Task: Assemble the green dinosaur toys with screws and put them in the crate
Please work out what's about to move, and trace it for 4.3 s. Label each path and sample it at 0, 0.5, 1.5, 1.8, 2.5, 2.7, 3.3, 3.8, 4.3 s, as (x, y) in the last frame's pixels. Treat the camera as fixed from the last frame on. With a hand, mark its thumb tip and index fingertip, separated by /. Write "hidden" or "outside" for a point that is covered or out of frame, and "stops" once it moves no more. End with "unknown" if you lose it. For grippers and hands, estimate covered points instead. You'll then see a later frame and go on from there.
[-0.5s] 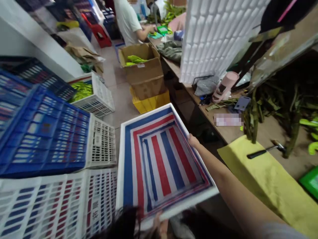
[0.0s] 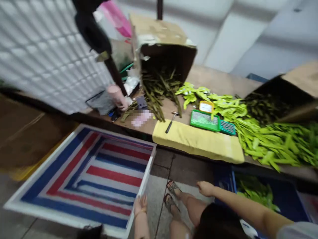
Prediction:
pile of green dinosaur heads: (206, 98) (206, 98) (202, 92) (201, 93) (210, 91) (208, 92) (215, 92) (221, 87) (222, 81)
right hand: (195, 189)/(195, 188) (239, 171)/(239, 170) (194, 91)/(195, 86) (198, 93)/(196, 90) (222, 87)/(225, 88) (219, 91)/(220, 92) (228, 89)/(230, 90) (233, 92)/(234, 94) (221, 119)/(219, 118)

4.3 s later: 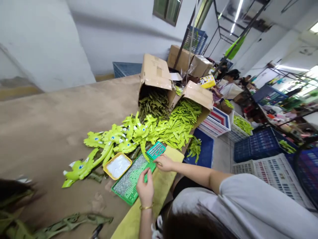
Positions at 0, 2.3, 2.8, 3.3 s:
left hand: (149, 171)/(149, 169) (251, 123)/(249, 124) (248, 114)/(247, 114) (248, 115)/(246, 115)
right hand: (157, 164)/(154, 163) (256, 140)/(256, 141) (259, 130)/(258, 131) (254, 123)/(253, 125)

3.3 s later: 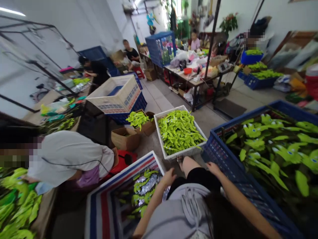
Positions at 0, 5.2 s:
right hand: (202, 164)/(203, 163) (177, 147)/(179, 147)

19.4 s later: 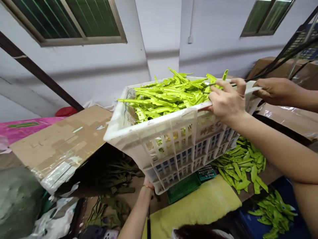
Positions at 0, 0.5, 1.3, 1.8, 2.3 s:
white crate of green toy parts: (179, 129) (162, 114) (166, 120) (167, 115) (162, 106)
black cable: (248, 80) (234, 84) (237, 86) (237, 86) hidden
right hand: (203, 102)/(209, 102) (179, 99)/(186, 94) (175, 101)/(183, 99) (176, 100)/(181, 95) (170, 94)/(175, 94)

